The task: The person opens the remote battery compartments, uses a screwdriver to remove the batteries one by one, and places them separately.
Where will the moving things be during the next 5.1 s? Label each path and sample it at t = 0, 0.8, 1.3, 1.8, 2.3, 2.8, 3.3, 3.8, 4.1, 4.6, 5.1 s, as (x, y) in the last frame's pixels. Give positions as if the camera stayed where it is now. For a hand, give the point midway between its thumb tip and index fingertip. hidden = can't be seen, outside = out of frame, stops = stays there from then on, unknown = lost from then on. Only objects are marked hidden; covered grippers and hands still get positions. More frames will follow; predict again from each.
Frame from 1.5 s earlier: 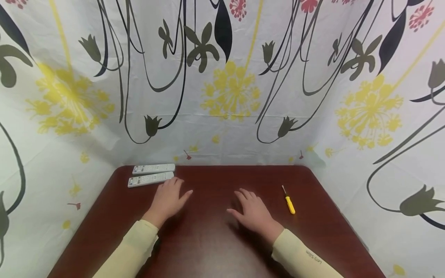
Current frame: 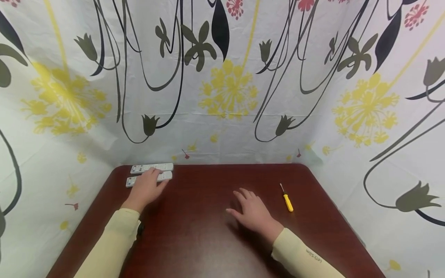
left hand: (168, 177) (158, 177) (157, 173) (156, 173) (151, 174) (148, 171) (149, 173) (150, 178) (150, 179) (152, 181) (156, 182)

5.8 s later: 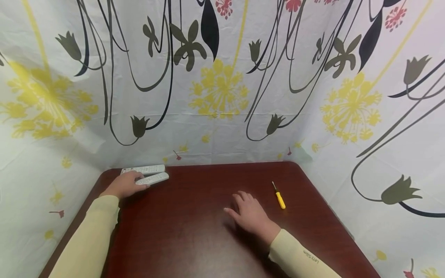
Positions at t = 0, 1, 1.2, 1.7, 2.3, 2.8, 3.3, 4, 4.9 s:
white remote control: (146, 181) (167, 184) (172, 185) (184, 188) (198, 193) (202, 194) stops
left hand: (149, 183) (170, 186) (176, 188) (188, 191) (202, 195) (208, 197) stops
right hand: (233, 203) (231, 200) (230, 199) (229, 196) (222, 193) (216, 195) stops

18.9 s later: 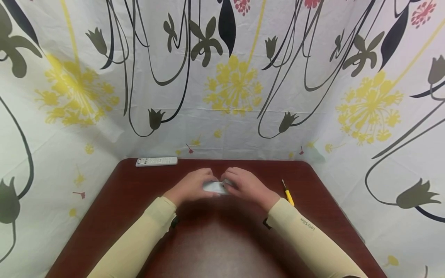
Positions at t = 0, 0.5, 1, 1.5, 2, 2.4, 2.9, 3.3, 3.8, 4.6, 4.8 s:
white remote battery cover: (229, 182) (236, 175) (248, 168) (254, 164) (260, 159) hidden hidden hidden hidden hidden hidden
right hand: (227, 184) (235, 175) (248, 169) (255, 164) (262, 161) (266, 159) (268, 156) (266, 160) (267, 164) (267, 164) (262, 163)

